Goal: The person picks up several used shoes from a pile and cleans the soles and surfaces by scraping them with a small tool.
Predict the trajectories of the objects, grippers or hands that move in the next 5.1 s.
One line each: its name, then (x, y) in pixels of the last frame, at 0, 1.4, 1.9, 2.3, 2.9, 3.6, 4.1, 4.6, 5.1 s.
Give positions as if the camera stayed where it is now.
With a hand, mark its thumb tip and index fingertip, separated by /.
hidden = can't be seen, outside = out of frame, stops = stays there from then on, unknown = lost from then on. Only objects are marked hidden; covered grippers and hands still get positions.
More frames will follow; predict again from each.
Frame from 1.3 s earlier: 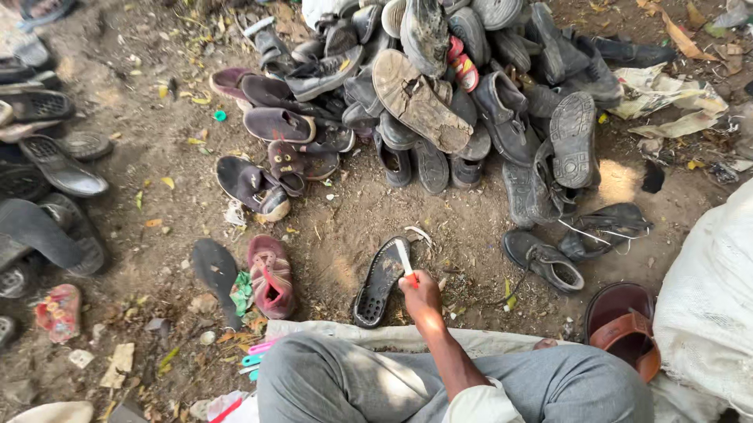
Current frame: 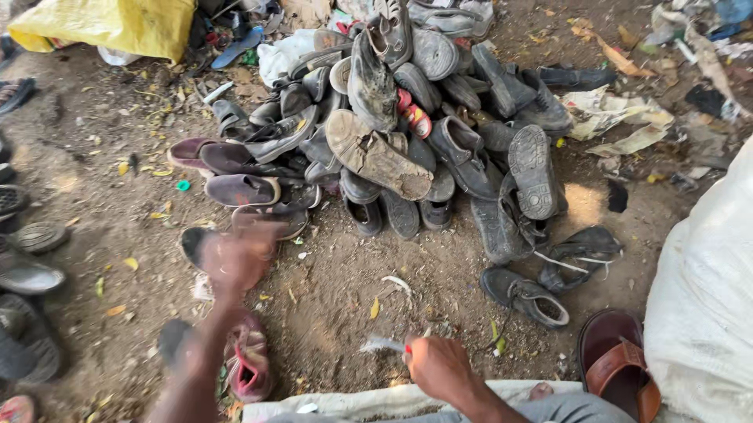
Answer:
small knife with red handle: (391, 345) (407, 322) (406, 325) (412, 341) (405, 353) (397, 303) (405, 342) (392, 360) (391, 364)
worn tan sandal: (376, 155) (365, 337) (368, 334) (368, 335) (368, 335) (365, 335) (368, 333) stops
left hand: (255, 224)/(256, 214) (383, 325)/(379, 308) (384, 326)/(380, 315) (383, 325)/(378, 317) (373, 320)/(371, 310) (390, 331)/(372, 307) (382, 342)/(360, 299) (386, 331)/(366, 300) (387, 338)/(368, 303)
right hand: (406, 355)/(413, 352) (421, 332)/(425, 337) (415, 332)/(417, 339) (424, 346)/(426, 356) (417, 361)/(420, 366) (405, 315)/(405, 309) (419, 354)/(420, 358) (399, 373)/(398, 379) (399, 368)/(405, 380)

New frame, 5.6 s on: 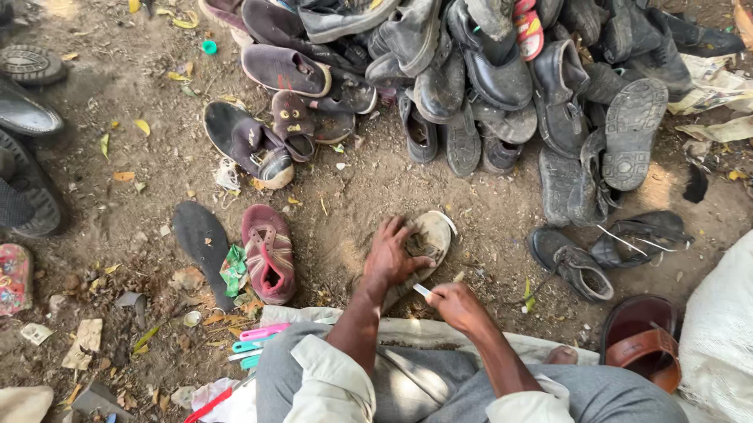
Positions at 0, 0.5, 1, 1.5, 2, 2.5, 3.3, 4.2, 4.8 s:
small knife with red handle: (424, 291) (419, 293) (440, 277) (426, 257) (405, 258) (394, 246) (419, 234) (419, 249) (425, 253)
tan and black sandal strap: hidden hidden (405, 243) (395, 238) (390, 213) (383, 204) (398, 215) (399, 216) (407, 223)
left hand: (432, 267)/(415, 225) (434, 267)/(415, 223) (407, 244)/(405, 222) (380, 253)/(383, 228) (385, 223)/(383, 234) (378, 219)/(374, 235) (395, 228)/(389, 213) (402, 219)/(391, 210) (392, 234)/(393, 216)
right hand: (428, 293)/(434, 304) (426, 305)/(431, 314) (451, 295)/(450, 299) (432, 265)/(428, 271) (411, 269)/(411, 274) (403, 267)/(401, 270) (428, 251)/(426, 249) (422, 255)/(426, 253) (429, 261)/(431, 260)

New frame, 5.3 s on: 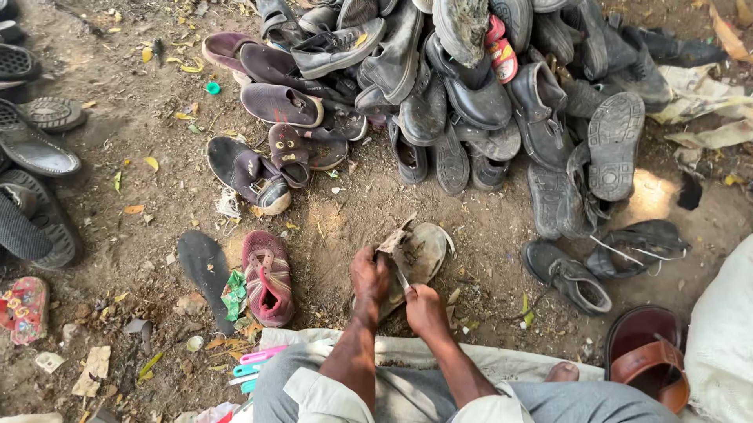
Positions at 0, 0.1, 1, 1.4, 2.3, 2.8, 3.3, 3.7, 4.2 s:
small knife with red handle: (404, 281) (400, 280) (393, 283) (387, 287) (393, 289) (450, 269) (479, 265) (453, 265) hidden
tan and black sandal strap: (393, 242) (392, 242) (372, 232) (359, 231) (323, 236) hidden hidden hidden hidden
left hand: (380, 254)/(379, 249) (381, 253)/(379, 248) (372, 248)/(372, 259) (365, 245)/(372, 252) (340, 244)/(346, 245) (323, 267)/(311, 253) (418, 306)/(398, 266) (252, 254)/(229, 226) (571, 215)/(538, 194)
right hand: (408, 290)/(409, 293) (407, 286)/(409, 290) (397, 291)/(401, 297) (393, 292)/(395, 298) (399, 296)/(399, 304) (455, 290)/(448, 290) (487, 286)/(483, 294) (463, 281)/(465, 287) (440, 324)/(440, 323)

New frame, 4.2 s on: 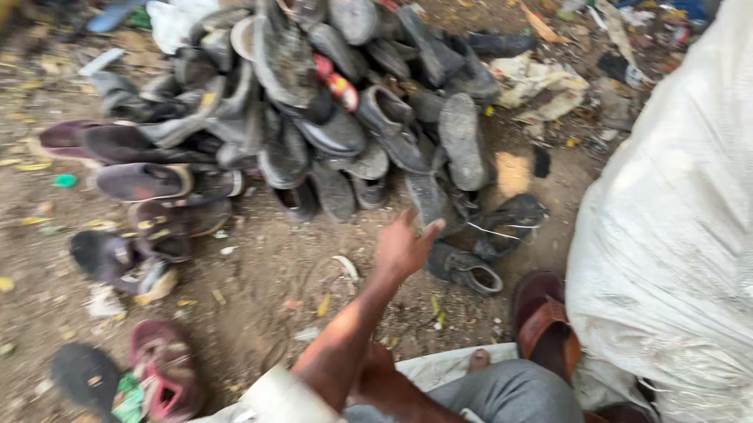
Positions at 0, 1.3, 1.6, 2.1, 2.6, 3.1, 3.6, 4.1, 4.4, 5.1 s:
small knife with red handle: hidden (337, 315) (313, 310) (323, 313) (326, 311) (337, 315) (328, 325) (328, 334) (327, 330) (324, 329)
dusty black leather shoe: (451, 194) (308, 296) (303, 298) (311, 300) (311, 300) (312, 299) (309, 295) (310, 295) (307, 291) (304, 291)
left hand: (429, 226)/(401, 212) (320, 325)/(307, 311) (315, 321)/(309, 313) (312, 319)/(308, 319) (313, 319)/(311, 314) (314, 312)/(314, 312) (314, 310)/(314, 307) (315, 309)/(311, 305) (298, 301)/(298, 297) (300, 326)/(289, 312)
right hand: (345, 372)/(346, 370) (350, 327)/(358, 329) (327, 321)/(336, 322) (337, 326)/(345, 333) (339, 328)/(348, 331) (346, 326)/(345, 334) (335, 336)/(331, 343) (333, 345)/(329, 348) (333, 344)/(332, 355) (332, 344)/(329, 355)

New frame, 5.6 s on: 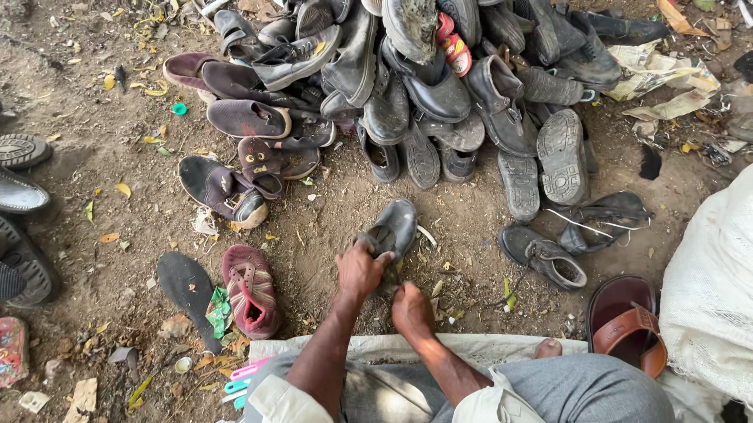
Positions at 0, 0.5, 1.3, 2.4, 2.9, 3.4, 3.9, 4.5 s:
small knife with red handle: (397, 281) (400, 271) (403, 297) (402, 291) (394, 302) (391, 314) (388, 309) (385, 318)
left hand: (391, 258)/(376, 254) (392, 256)/(384, 254) (385, 251)/(379, 252) (391, 258)/(385, 254) (376, 240)/(368, 249) (380, 241)/(372, 249) (379, 241)/(371, 253) (373, 237)/(366, 249)
right hand: (401, 292)/(398, 297) (401, 274)/(405, 280) (405, 305)/(409, 311) (402, 301)/(402, 307) (395, 313)/(399, 319) (393, 322)/(393, 319) (390, 324)/(386, 329) (386, 325)/(382, 330)

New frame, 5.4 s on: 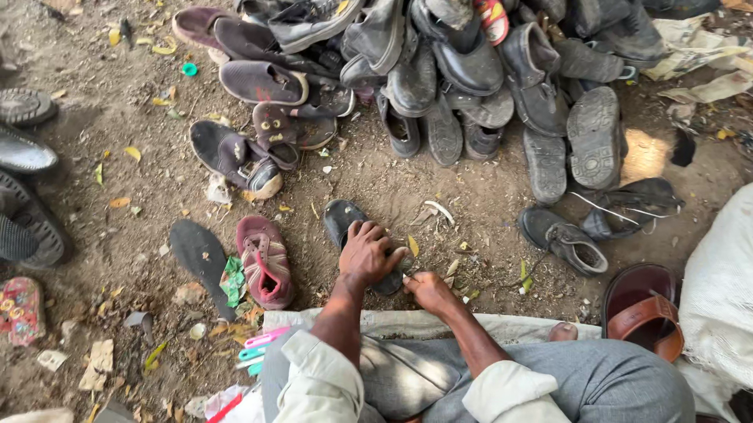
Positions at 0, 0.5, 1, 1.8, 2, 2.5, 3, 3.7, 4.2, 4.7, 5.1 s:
small knife with red handle: (404, 277) (403, 290) (408, 293) (402, 284) (407, 299) (403, 299) (410, 268) (426, 266) (426, 262) (430, 257) (424, 251)
dusty black leather shoe: (362, 244) (362, 245) (362, 244) (358, 239) (360, 240) (362, 244) (358, 236) (367, 252) (374, 250) (386, 259) (383, 253)
left hand: (404, 250)/(391, 247) (402, 244)/(392, 241) (401, 236)/(388, 242) (403, 237)/(390, 239) (401, 232)/(388, 235) (400, 229)/(388, 233) (405, 251)/(401, 233) (409, 222)/(397, 224) (408, 219)/(397, 223) (413, 218)/(393, 216) (416, 252)/(400, 218)
right hand: (405, 281)/(409, 295) (406, 294)/(414, 305) (409, 299)/(415, 313) (403, 289)/(408, 300) (410, 308)/(414, 316) (402, 307)/(406, 308) (412, 274)/(410, 285) (431, 271)/(431, 288) (426, 275)/(423, 289) (431, 272)/(425, 281) (428, 263)/(423, 269)

